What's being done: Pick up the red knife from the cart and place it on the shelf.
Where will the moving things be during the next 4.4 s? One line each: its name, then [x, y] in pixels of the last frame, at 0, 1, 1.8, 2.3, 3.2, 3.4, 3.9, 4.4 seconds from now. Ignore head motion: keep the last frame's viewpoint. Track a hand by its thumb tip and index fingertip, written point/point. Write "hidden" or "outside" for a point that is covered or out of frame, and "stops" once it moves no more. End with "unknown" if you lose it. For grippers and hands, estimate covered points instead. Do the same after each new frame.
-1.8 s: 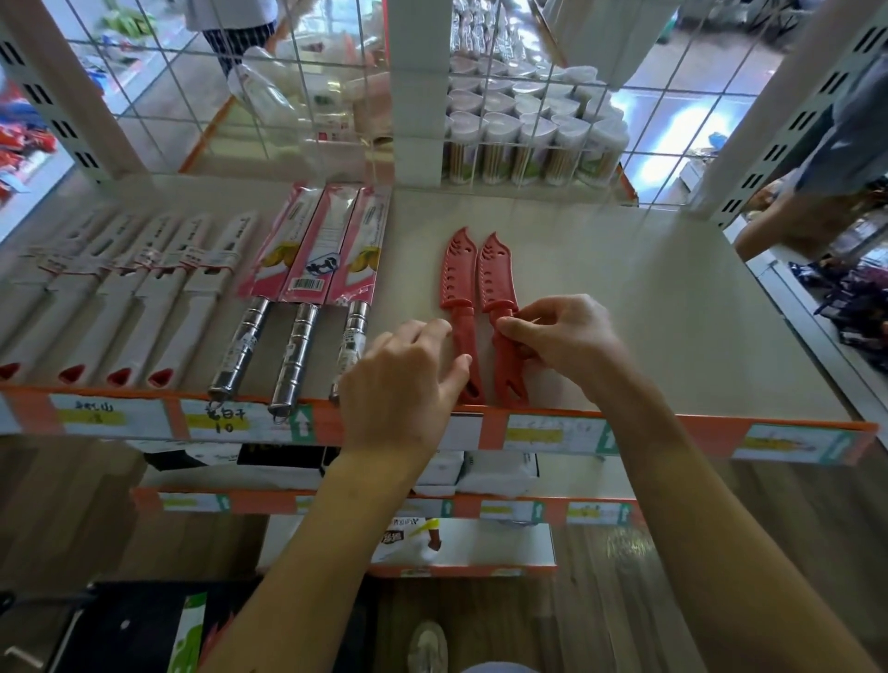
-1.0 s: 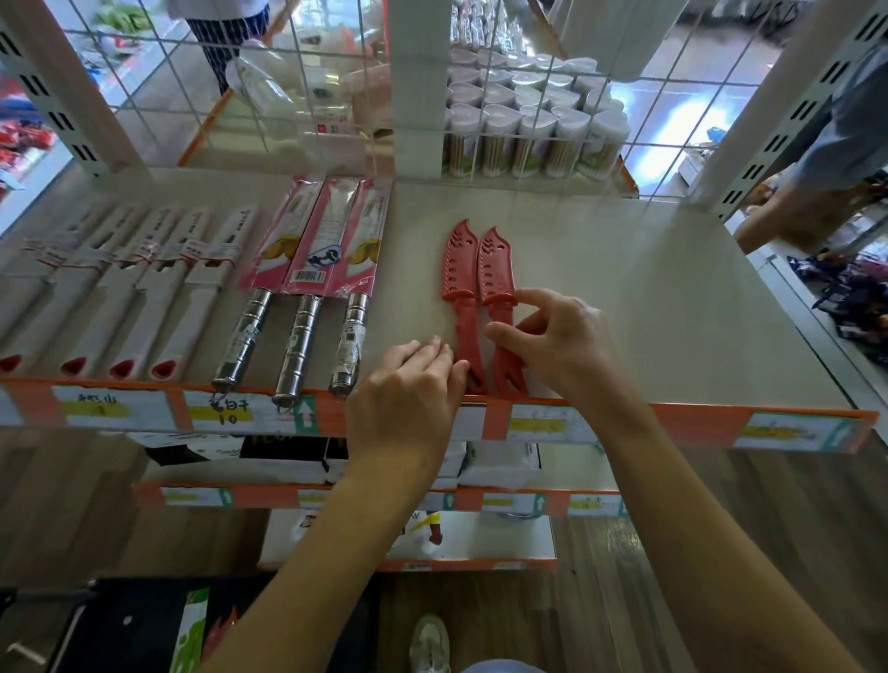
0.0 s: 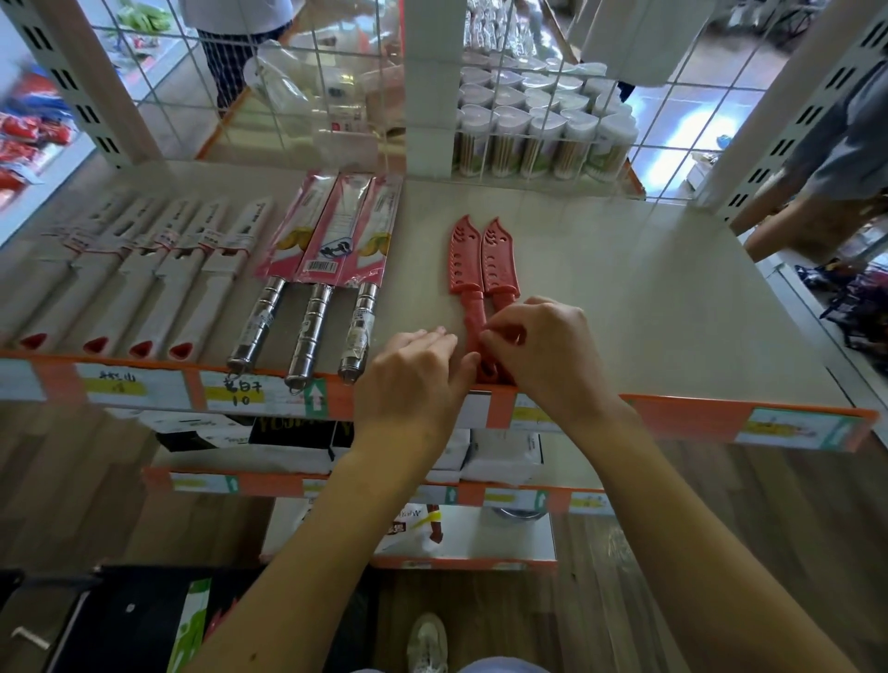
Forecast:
left hand: [477, 338]/[455, 310] [477, 349]/[462, 307] [354, 539]/[349, 439] outside/[178, 645] outside outside outside outside
right hand: [483, 328]/[480, 324] [491, 333]/[486, 320] [390, 492]/[409, 448] outside outside outside outside outside

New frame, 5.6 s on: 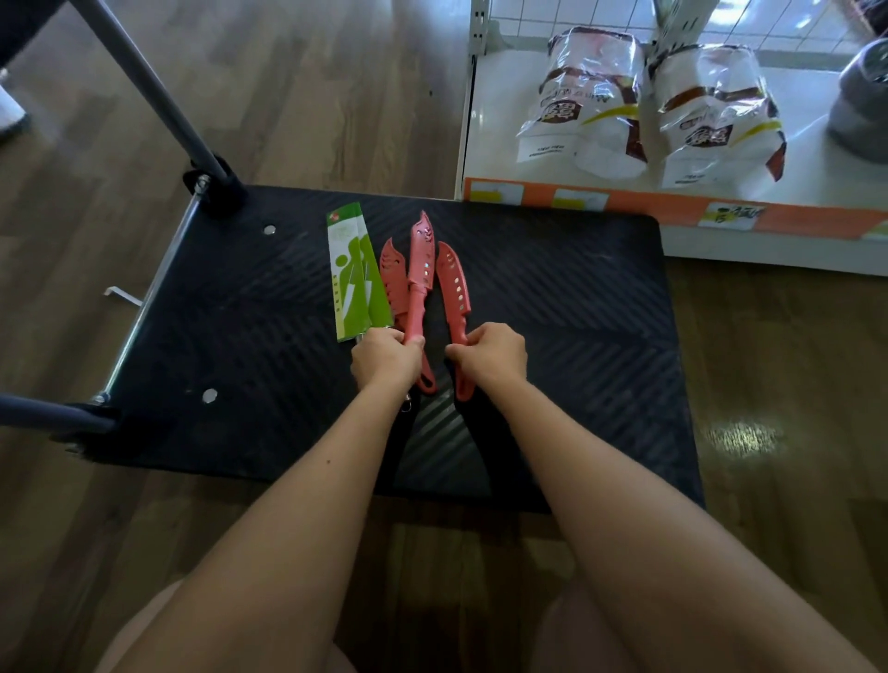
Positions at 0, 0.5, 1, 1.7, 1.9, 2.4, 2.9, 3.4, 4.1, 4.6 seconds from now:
red knife with sheath: [457, 316] [527, 282] hidden hidden hidden hidden hidden hidden hidden hidden
red knife with sheath: [418, 291] [429, 263] outside hidden hidden hidden hidden hidden hidden hidden
left hand: [418, 330]/[415, 342] [435, 306]/[427, 317] unknown
right hand: [450, 343]/[457, 351] [516, 308]/[524, 311] unknown

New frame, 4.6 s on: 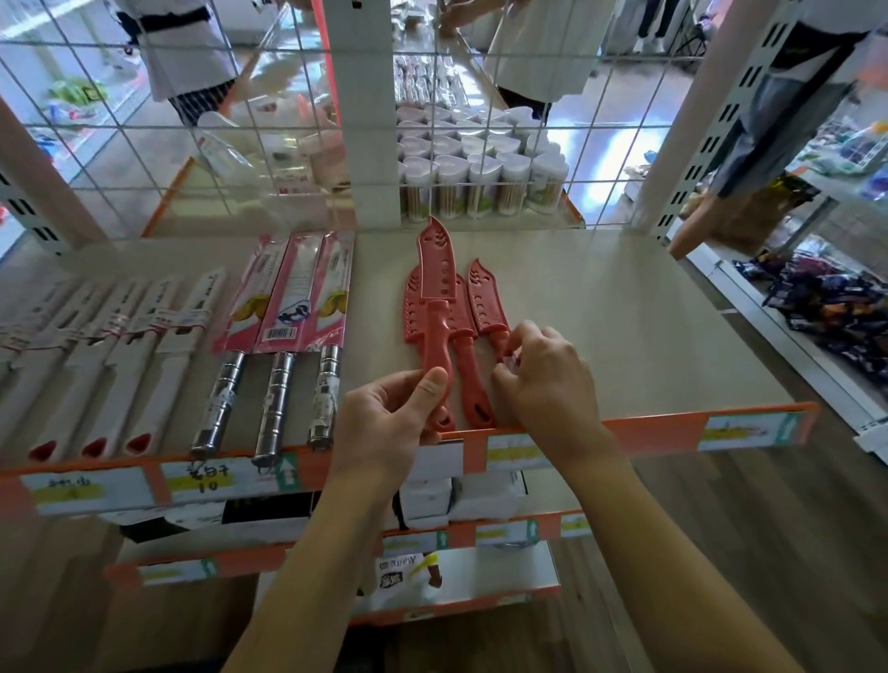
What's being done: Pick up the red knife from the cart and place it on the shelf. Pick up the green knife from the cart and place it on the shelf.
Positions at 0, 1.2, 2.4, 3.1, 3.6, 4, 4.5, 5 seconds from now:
red knife with sheath: [437, 308] [470, 287] [527, 329] stops
left hand: [445, 364]/[450, 377] [477, 371]/[456, 369] [488, 355]/[470, 346] [482, 365]/[468, 353] [465, 391]/[453, 363] [359, 536]/[352, 477] outside outside
right hand: [503, 352]/[508, 344] [448, 293]/[460, 327] [520, 325]/[523, 346] [520, 341]/[534, 336] [508, 346]/[521, 324] [392, 477]/[411, 438] outside outside

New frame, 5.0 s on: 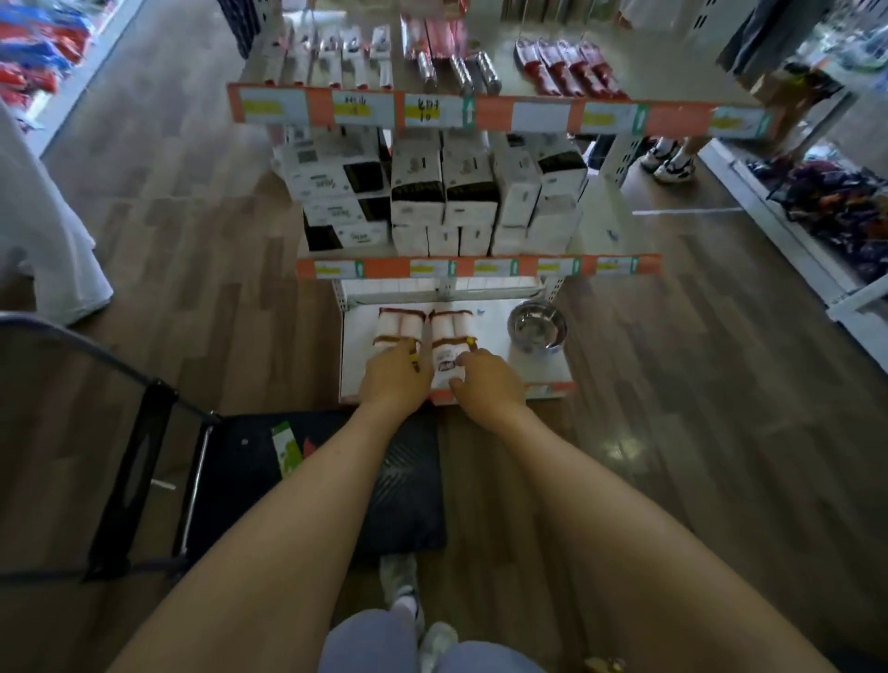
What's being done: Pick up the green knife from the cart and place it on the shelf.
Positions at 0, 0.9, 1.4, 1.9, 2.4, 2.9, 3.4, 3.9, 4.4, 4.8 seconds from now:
red knife with sheath: [309, 448] [309, 448] [309, 448] [323, 463] [326, 470] [344, 458] [369, 419] [448, 381] [492, 356] [523, 253]
green-packaged knife with steel handle: [289, 452] [289, 452] [289, 452] [305, 461] [310, 463] [307, 454] [326, 409] [378, 341] [432, 324] [461, 245]
left hand: [429, 355]/[416, 351] [318, 514]/[306, 475] [314, 517]/[300, 493] [322, 511]/[316, 495] [317, 510]/[315, 505] [313, 505]/[313, 499] [322, 483]/[316, 448] [393, 439]/[381, 393] [456, 416]/[440, 364] [485, 303]/[467, 257]
right hand: [457, 373]/[458, 361] [351, 509]/[358, 486] [322, 507]/[331, 498] [324, 504]/[330, 496] [326, 510]/[330, 507] [338, 500]/[340, 497] [355, 475]/[356, 469] [445, 453]/[445, 444] [493, 425]/[491, 411] [518, 307]/[522, 294]

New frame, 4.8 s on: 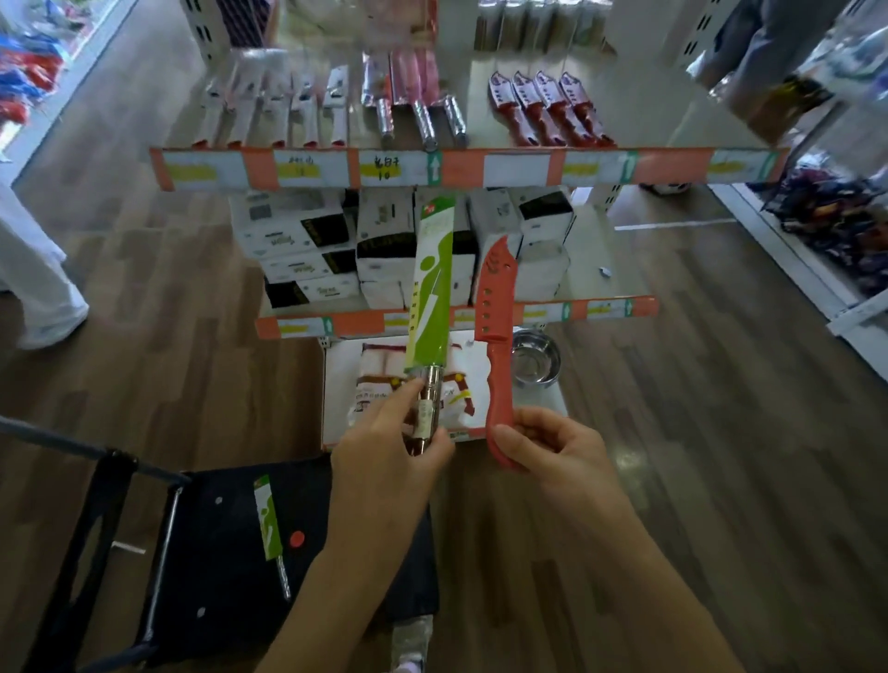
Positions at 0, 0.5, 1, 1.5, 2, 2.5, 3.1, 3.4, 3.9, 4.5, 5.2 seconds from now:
red knife with sheath: [497, 343] [547, 187] [624, 117] [623, 102] [617, 105] [611, 114] stops
green-packaged knife with steel handle: [430, 319] [497, 171] [562, 102] [576, 93] [586, 83] [594, 84] [616, 83] [628, 86] [639, 102] [643, 106] [651, 106]
left hand: [450, 421]/[427, 362] [517, 260]/[501, 204] [610, 161]/[590, 118] [632, 127]/[610, 89] [637, 111]/[615, 72] [642, 112]/[624, 81] [658, 112]/[641, 86] [671, 118]/[659, 85] [663, 87]/[649, 91] [662, 84]/[653, 88] [637, 98]/[623, 100]
right hand: [490, 427]/[493, 412] [551, 249]/[545, 237] [646, 152]/[636, 151] [639, 120]/[641, 123] [632, 123]/[642, 127] [629, 126]/[625, 140] [642, 93]/[639, 107] [640, 91]/[636, 109] [648, 88]/[646, 108] [658, 95]/[652, 117] [656, 87]/[657, 76]

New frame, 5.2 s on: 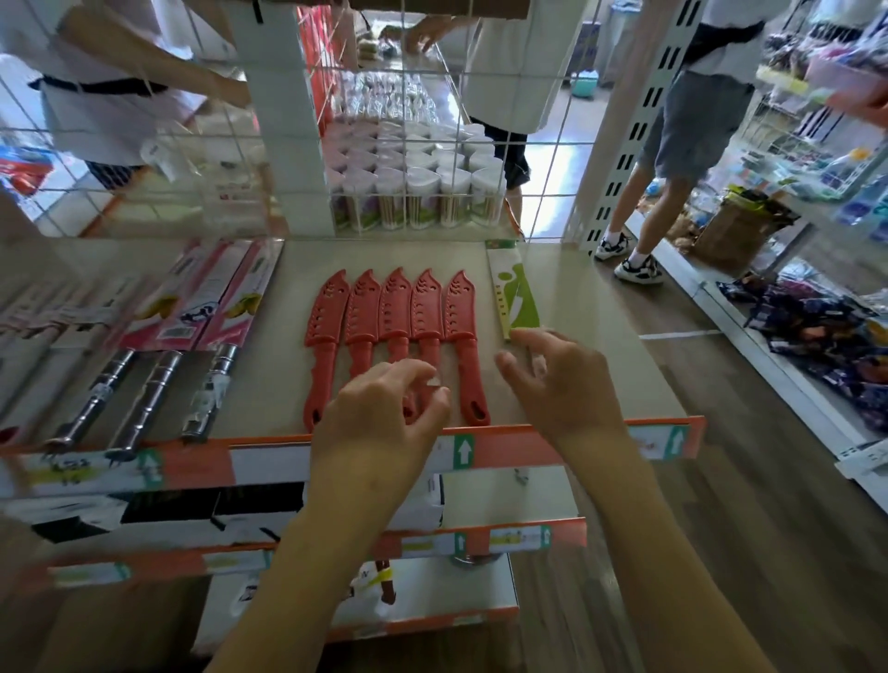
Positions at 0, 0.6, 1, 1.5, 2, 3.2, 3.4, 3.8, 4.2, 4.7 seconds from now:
left hand: [446, 379]/[441, 366] [215, 656]/[222, 581] outside outside outside outside outside outside outside outside
right hand: [496, 341]/[508, 314] [298, 602]/[327, 533] outside outside outside outside outside outside outside outside

